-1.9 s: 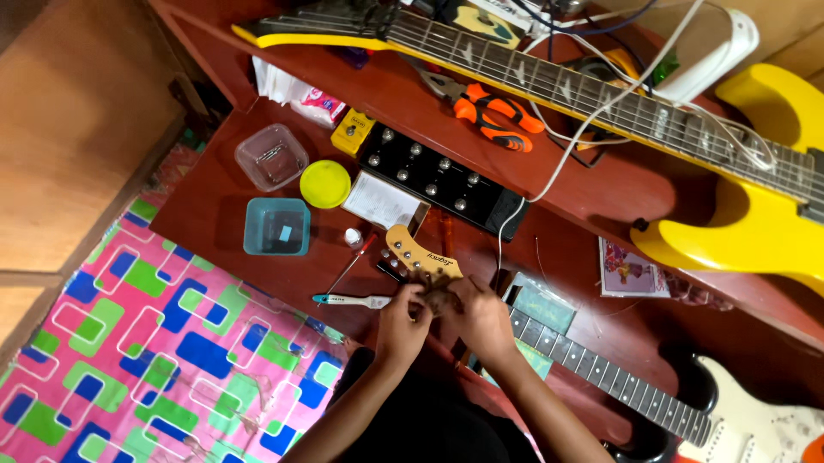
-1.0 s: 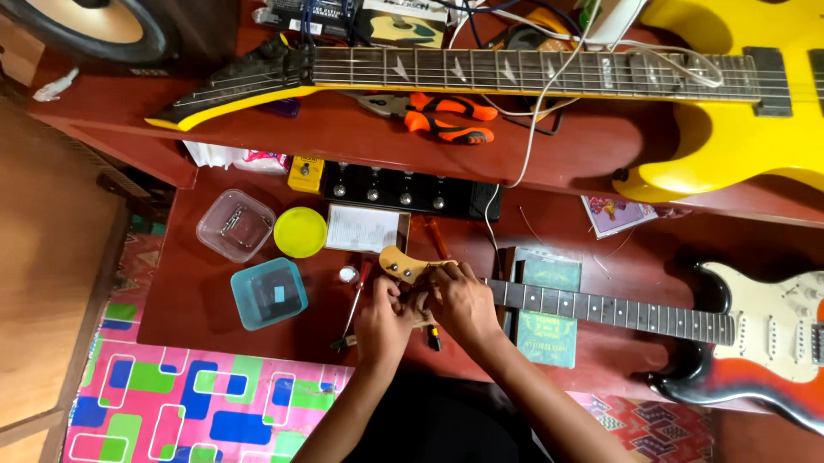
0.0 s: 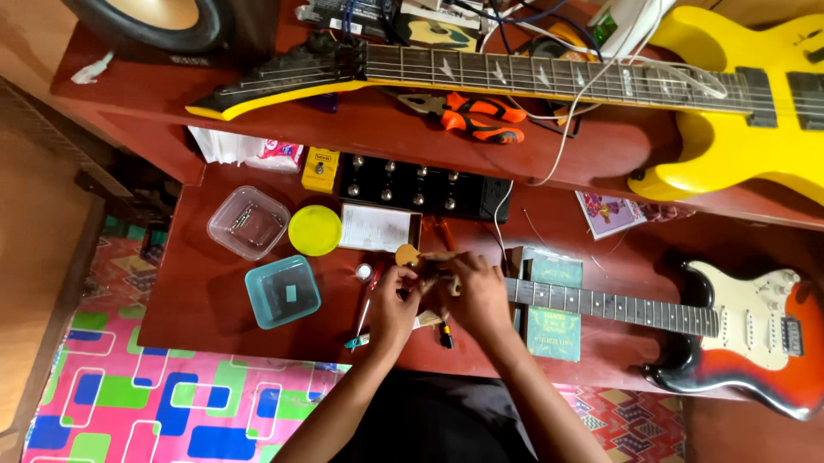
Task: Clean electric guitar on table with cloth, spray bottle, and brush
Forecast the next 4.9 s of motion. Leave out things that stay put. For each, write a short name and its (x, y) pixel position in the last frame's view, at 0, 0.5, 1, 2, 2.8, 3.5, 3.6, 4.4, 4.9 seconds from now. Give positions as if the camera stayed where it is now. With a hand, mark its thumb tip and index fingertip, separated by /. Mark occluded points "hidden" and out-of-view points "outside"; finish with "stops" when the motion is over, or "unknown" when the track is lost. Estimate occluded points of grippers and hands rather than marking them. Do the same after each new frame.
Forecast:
brown cloth: (434, 283) (418, 281) (404, 286) (408, 294) (419, 296) (402, 299) (409, 295) (460, 312) (505, 298)
left hand: (421, 287)/(413, 282) (424, 293)/(419, 289) (398, 287)/(388, 287) (398, 279)/(391, 274) (413, 287)/(407, 284) (414, 310)/(391, 308) (419, 305)/(397, 302) (447, 305)/(445, 301) (490, 311)/(488, 318)
right hand: (447, 289)/(447, 270) (420, 281)/(420, 273) (408, 275)/(409, 268) (425, 308)/(416, 293) (438, 325)/(424, 300) (436, 322)/(432, 299) (434, 321)/(428, 297) (474, 339)/(468, 319) (506, 336)/(506, 297)

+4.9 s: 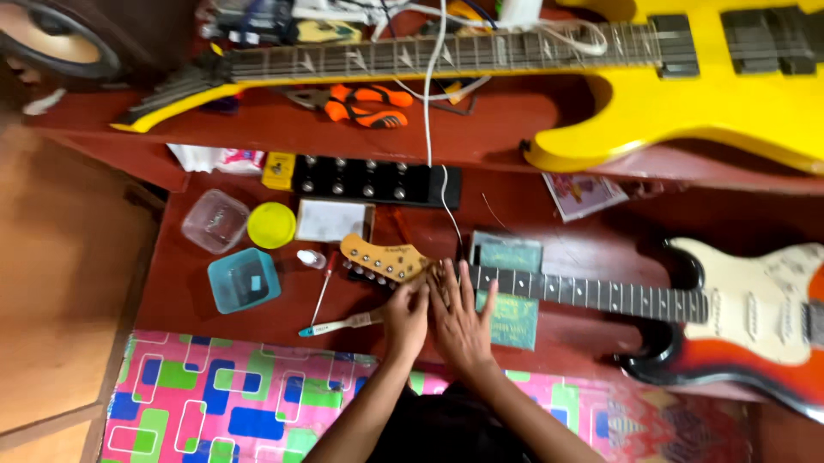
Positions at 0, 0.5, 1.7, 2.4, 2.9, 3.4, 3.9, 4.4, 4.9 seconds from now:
sunburst electric guitar with black back: (669, 305) (669, 305) (653, 296) (686, 303) (774, 322) (686, 325) (629, 302) (618, 299) (634, 304)
brown cloth: (425, 278) (535, 274) (403, 322) (391, 311) stops
left hand: (429, 293)/(430, 300) (545, 300)/(542, 300) (392, 304)/(390, 297) (559, 302)/(581, 277) (655, 344)/(644, 316) (602, 331)/(583, 291) (566, 305)/(555, 271) (555, 306)/(541, 273) (562, 303)/(553, 263)
right hand: (438, 317)/(433, 278) (562, 329)/(559, 292) (617, 370)/(616, 350) (672, 369)/(673, 376) outside (754, 280)/(746, 256) (651, 247)/(633, 238) (652, 289)/(657, 247) (678, 373)/(692, 380)

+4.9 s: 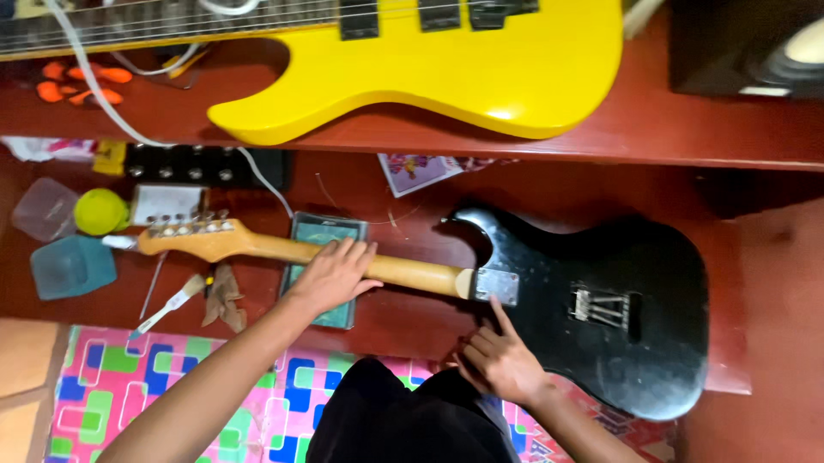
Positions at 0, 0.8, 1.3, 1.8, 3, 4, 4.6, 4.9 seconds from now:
small clear spray bottle: (121, 242) (121, 242) (72, 243) (61, 318) (243, 277) stops
white-handled paintbrush: (170, 305) (163, 308) (215, 287) (285, 273) (550, 267) (629, 303) (588, 313) (625, 278)
left hand: (382, 283)/(370, 243) (113, 260)/(83, 236) (79, 246)/(59, 221) (48, 328)/(40, 293) (241, 283)/(229, 267) (511, 316)/(510, 304) (552, 292)/(555, 281) (555, 292)/(555, 283)
right hand: (456, 352)/(473, 359) (131, 318)/(137, 304) (158, 322)/(172, 310) (255, 300)/(261, 295) (570, 321)/(562, 311) (643, 318)/(642, 314) (641, 297)/(638, 303) (663, 290)/(669, 296)

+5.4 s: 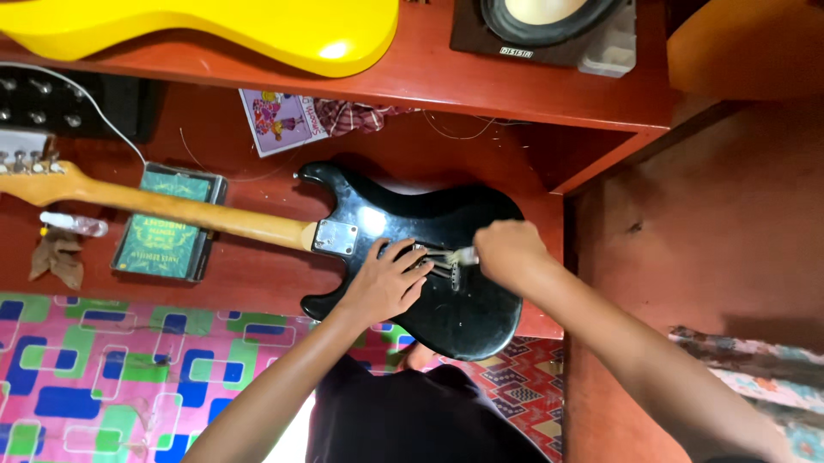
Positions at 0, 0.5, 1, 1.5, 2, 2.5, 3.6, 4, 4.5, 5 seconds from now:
white-handled paintbrush: (466, 256) (457, 259) (413, 264) (456, 249) (464, 256) (508, 252) (559, 274) (516, 298) (478, 273) (373, 311)
left hand: (427, 279)/(433, 268) (408, 278)/(423, 263) (385, 263)/(397, 251) (374, 256)/(389, 235) (429, 284)/(438, 254) (425, 280)/(436, 258) (435, 274)/(443, 258) (399, 268)/(399, 246) (358, 269)/(357, 247) (293, 285)/(307, 266)
right hand: (487, 258)/(491, 262) (484, 273)/(486, 279) (444, 272)/(445, 276) (475, 269)/(473, 273) (486, 258)/(490, 256) (525, 265)/(526, 268) (589, 275)/(572, 278) (550, 304)/(543, 308) (499, 269)/(503, 272) (394, 285)/(397, 291)

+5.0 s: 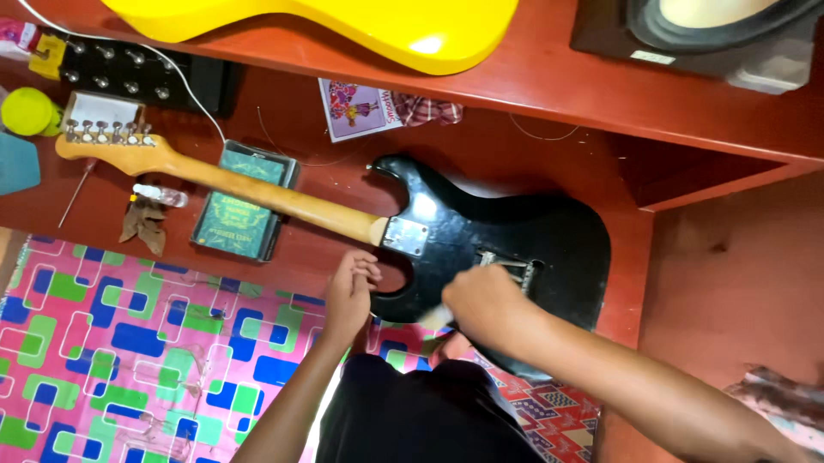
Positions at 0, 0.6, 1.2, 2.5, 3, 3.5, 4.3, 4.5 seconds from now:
sunburst electric guitar with black back: (373, 230) (373, 230) (373, 230) (374, 231) (355, 230) (359, 226) (377, 230) (374, 232)
white-handled paintbrush: (438, 318) (451, 326) (466, 336) (527, 317) (503, 231) (373, 198) (369, 186) (338, 193)
left hand: (357, 277)/(372, 260) (340, 281)/(360, 275) (346, 278)/(356, 262) (420, 255)/(431, 242) (394, 245)/(383, 214) (390, 246)/(382, 219) (343, 248)/(343, 227) (338, 248)/(339, 228)
right hand: (462, 295)/(463, 300) (392, 270)/(394, 275) (466, 363)/(470, 353) (537, 344)/(529, 346) (532, 253)/(536, 262) (376, 161)/(377, 166) (375, 190)/(386, 189) (367, 169)/(371, 175)

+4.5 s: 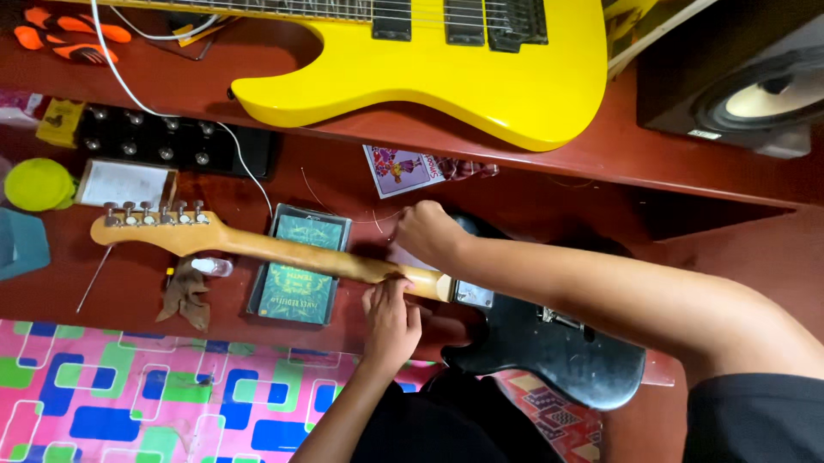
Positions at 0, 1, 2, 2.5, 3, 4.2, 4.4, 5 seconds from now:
small clear spray bottle: (211, 266) (211, 266) (211, 266) (211, 266) (211, 266) (130, 276) (93, 269) (122, 259)
white-handled paintbrush: (397, 251) (681, 346) (450, 305) (436, 297) (423, 288) (127, 264) (187, 219) (98, 206)
left hand: (409, 307)/(412, 288) (441, 337)/(451, 307) (345, 385)/(358, 356) (333, 338)/(338, 314) (291, 321)/(289, 313) (106, 275)/(109, 263) (68, 274)/(70, 264) (108, 260)/(94, 261)
right hand: (425, 226)/(427, 231) (692, 370)/(687, 381) (483, 331)/(472, 320) (414, 321)/(414, 320) (423, 318)/(422, 307) (169, 266)/(178, 258) (178, 245)/(196, 243) (82, 262)/(99, 255)

